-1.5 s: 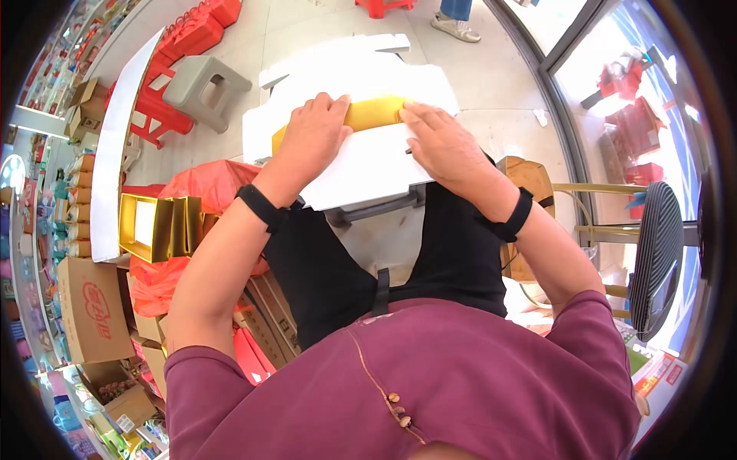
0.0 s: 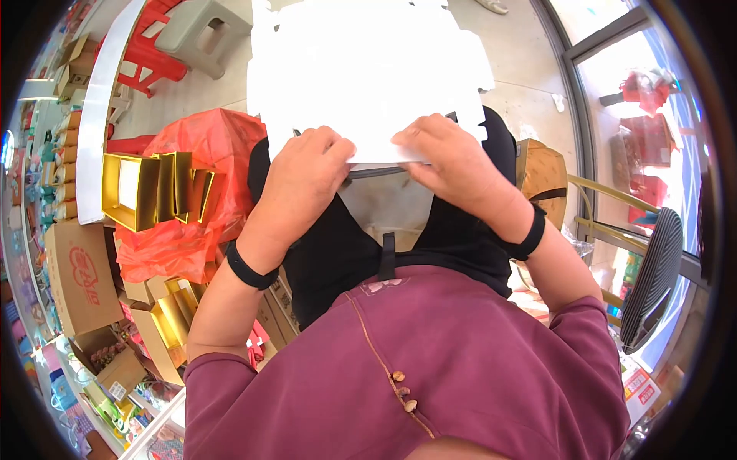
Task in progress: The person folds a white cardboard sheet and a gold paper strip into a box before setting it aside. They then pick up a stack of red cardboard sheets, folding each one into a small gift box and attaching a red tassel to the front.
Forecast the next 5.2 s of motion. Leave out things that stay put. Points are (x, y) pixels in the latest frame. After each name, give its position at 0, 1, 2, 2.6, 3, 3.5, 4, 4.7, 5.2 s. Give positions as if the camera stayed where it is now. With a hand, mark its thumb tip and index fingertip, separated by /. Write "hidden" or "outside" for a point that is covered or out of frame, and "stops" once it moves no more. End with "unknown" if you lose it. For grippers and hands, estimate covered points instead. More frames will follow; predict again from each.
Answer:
white and gold cardboard box blank: (368, 92) (364, 80) (370, 85) (368, 73) (364, 53) (368, 57) (366, 60) (373, 44) (367, 95)
left hand: (341, 168)/(346, 151) (349, 123)/(323, 127) (351, 128)/(347, 110) (351, 137)/(360, 108) (336, 104)/(344, 77) (363, 131)/(363, 100) (335, 145)/(325, 110) (324, 100)/(334, 84) (264, 64)/(272, 56)
right hand: (411, 164)/(401, 143) (401, 107)/(409, 100) (404, 103)/(413, 90) (406, 125)/(397, 105) (403, 88)/(398, 76) (380, 135)/(375, 102) (425, 124)/(422, 91) (490, 91)/(473, 50) (439, 157)/(424, 137)

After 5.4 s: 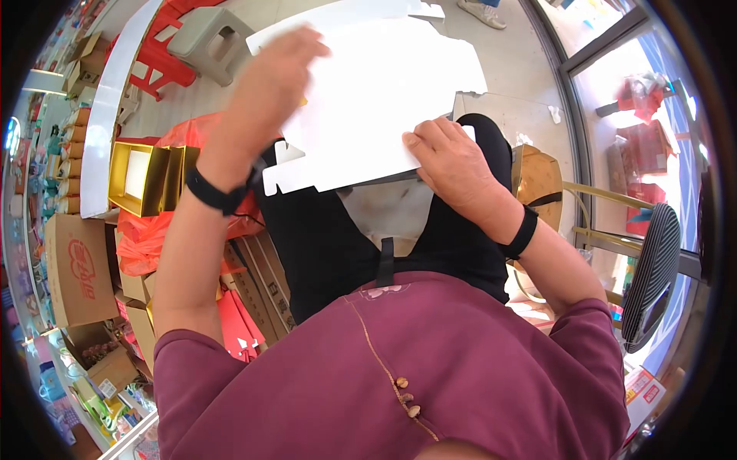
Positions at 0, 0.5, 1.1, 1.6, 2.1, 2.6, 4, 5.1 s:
white and gold cardboard box blank: (368, 103) (362, 95) (367, 71) (368, 77) (367, 80) (369, 78) (370, 71) (370, 65)
left hand: (313, 76)/(322, 63) (330, 171)/(336, 128) (340, 110)/(326, 113) (342, 99)/(330, 97) (339, 99)/(331, 99) (340, 97)/(327, 101) (355, 120)/(355, 104) (339, 104)/(346, 86)
right hand: (425, 158)/(412, 138) (424, 147)/(418, 133) (411, 98)/(418, 91) (407, 90)/(412, 86) (407, 91)/(407, 85) (407, 90)/(411, 88) (408, 86)/(413, 77) (411, 94)/(404, 89)

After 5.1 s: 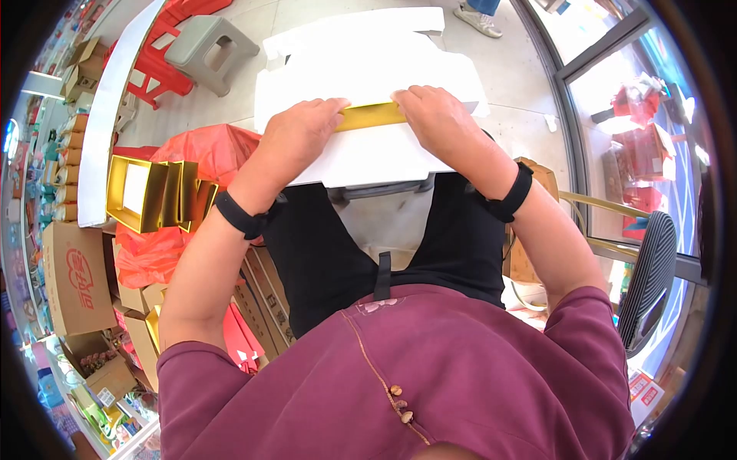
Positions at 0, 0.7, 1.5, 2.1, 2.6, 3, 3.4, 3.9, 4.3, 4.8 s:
white and gold cardboard box blank: (368, 83) (371, 88) (371, 92) (377, 79) (373, 104) (366, 106) (364, 89) stops
left hand: (338, 122)/(344, 104) (361, 151)/(364, 120) (319, 153)/(305, 126) (334, 112)/(354, 103) (343, 110)/(354, 104) (346, 185)/(349, 158) (344, 142)/(343, 129) (346, 126)/(318, 134) (347, 129)/(324, 135) (351, 142)/(352, 122)
right hand: (410, 112)/(403, 107) (383, 157)/(373, 127) (436, 145)/(434, 116) (496, 127)/(485, 90) (410, 178)/(402, 164) (405, 170)/(397, 160) (395, 137)/(393, 128) (393, 117)/(394, 106) (389, 121)/(396, 115) (391, 129)/(392, 106)

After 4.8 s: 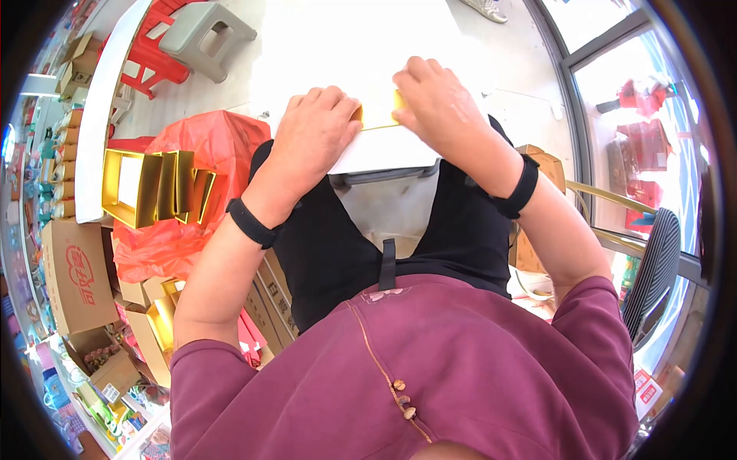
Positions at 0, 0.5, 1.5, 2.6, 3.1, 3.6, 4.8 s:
white and gold cardboard box blank: (368, 69) (368, 61) (378, 71) (371, 72) (378, 71) (365, 90) (383, 97)
left hand: (355, 126)/(355, 105) (346, 123)/(358, 98) (366, 145)/(369, 114) (340, 145)/(318, 108) (339, 106)/(330, 94) (368, 170)/(367, 166) (347, 151)/(339, 144)
right hand: (397, 113)/(398, 88) (407, 123)/(395, 107) (405, 154)/(395, 120) (431, 142)/(425, 112) (500, 95)/(487, 83) (439, 92)/(446, 80) (441, 136)/(435, 129)

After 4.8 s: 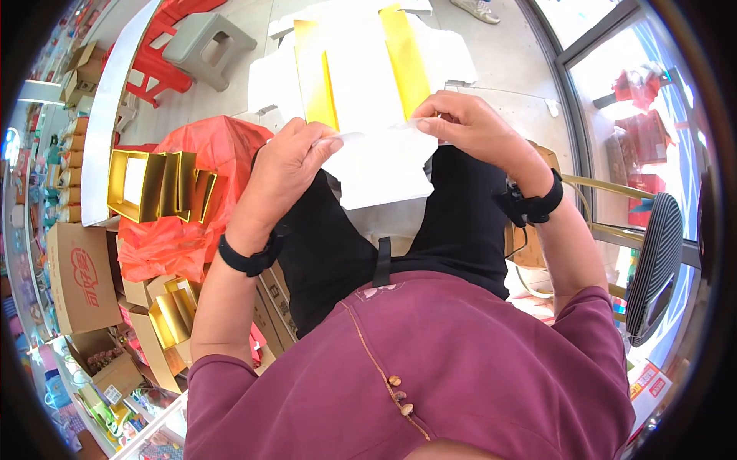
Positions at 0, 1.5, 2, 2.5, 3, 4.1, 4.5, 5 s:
white and gold cardboard box blank: (366, 92) (369, 93) (367, 94) (364, 90) (365, 92) (369, 84) (369, 83) (366, 72)
left hand: (335, 144)/(328, 138) (352, 135)/(333, 141) (318, 163)/(305, 135) (326, 171)/(335, 149) (324, 173)/(326, 145) (333, 162)/(364, 112) (335, 163)/(362, 115) (325, 136)/(342, 105)
right hand: (423, 126)/(419, 120) (427, 140)/(405, 125) (410, 129)/(417, 125) (409, 127)/(417, 123) (412, 129)/(421, 129) (412, 124)/(420, 123) (419, 141)/(413, 123) (403, 134)/(407, 122)

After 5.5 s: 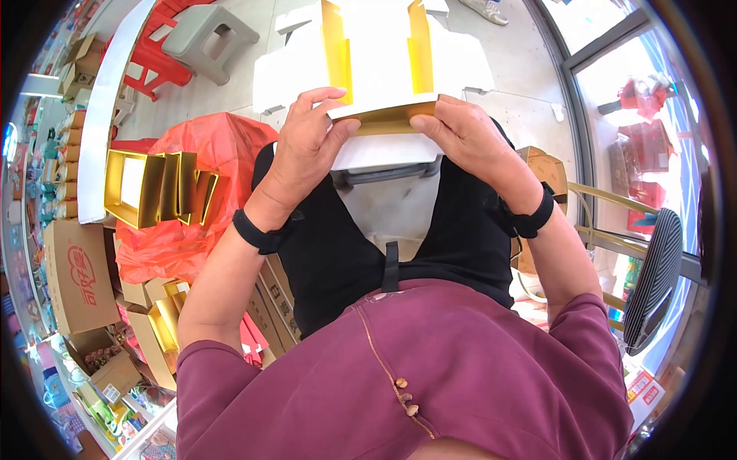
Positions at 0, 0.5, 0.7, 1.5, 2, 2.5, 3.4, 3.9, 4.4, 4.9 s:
white and gold cardboard box blank: (380, 67) (379, 62) (380, 64) (376, 67) (369, 71) (373, 104) (369, 94) (369, 91) stops
left hand: (351, 124)/(349, 95) (360, 117)/(357, 84) (358, 132)/(361, 111) (351, 128)/(353, 126) (398, 118)/(386, 99) (295, 121)/(318, 88) (335, 115)/(327, 110) (345, 116)/(338, 109) (355, 117)/(357, 105) (361, 117)/(361, 110)
right hand: (415, 121)/(432, 126) (415, 114)/(428, 80) (416, 129)/(423, 103) (425, 131)/(431, 120) (388, 174)/(385, 131) (454, 109)/(429, 77) (416, 95)/(420, 102) (409, 101)/(415, 99) (408, 106)/(408, 101) (416, 107)/(414, 102)

